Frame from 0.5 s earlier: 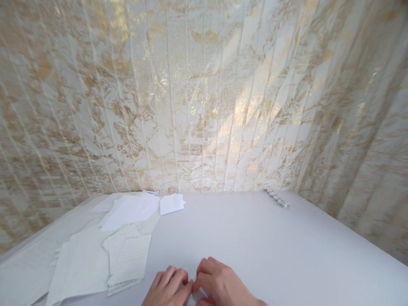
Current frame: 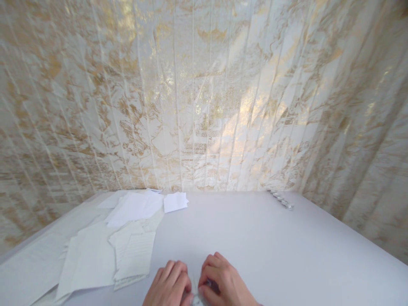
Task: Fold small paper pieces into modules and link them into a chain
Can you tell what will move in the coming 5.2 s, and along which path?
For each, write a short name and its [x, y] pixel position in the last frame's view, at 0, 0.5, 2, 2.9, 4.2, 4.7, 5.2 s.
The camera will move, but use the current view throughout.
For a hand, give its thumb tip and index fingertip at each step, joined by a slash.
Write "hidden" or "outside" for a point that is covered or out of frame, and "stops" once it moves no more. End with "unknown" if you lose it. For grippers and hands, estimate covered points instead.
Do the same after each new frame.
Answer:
small lined paper piece: [196, 292] [194, 288] [198, 282] [198, 274] [199, 274] [201, 272] [197, 276]
right hand: [207, 288]/[199, 292] [205, 289]/[200, 278] [209, 280]/[205, 286] [206, 275]/[208, 274] [203, 281]/[204, 268] [224, 277]/[207, 261] [207, 281]/[198, 282]

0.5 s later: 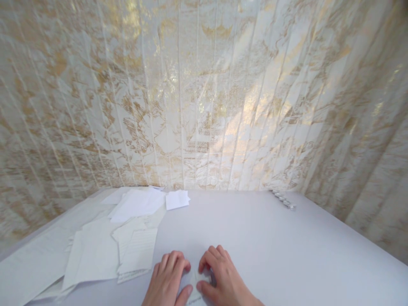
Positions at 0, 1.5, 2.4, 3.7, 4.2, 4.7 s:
small lined paper piece: [196, 285] [200, 278] [199, 271] [201, 271] [203, 269] [199, 273]
left hand: [185, 286]/[189, 277] [191, 283]/[191, 286] [188, 277]/[191, 282] [190, 276]/[195, 278] [182, 290]/[194, 280] [190, 274]/[194, 282]
right hand: [206, 286]/[201, 275] [210, 277]/[206, 283] [207, 272]/[209, 271] [205, 277]/[205, 265] [225, 275]/[209, 258] [208, 278]/[200, 279]

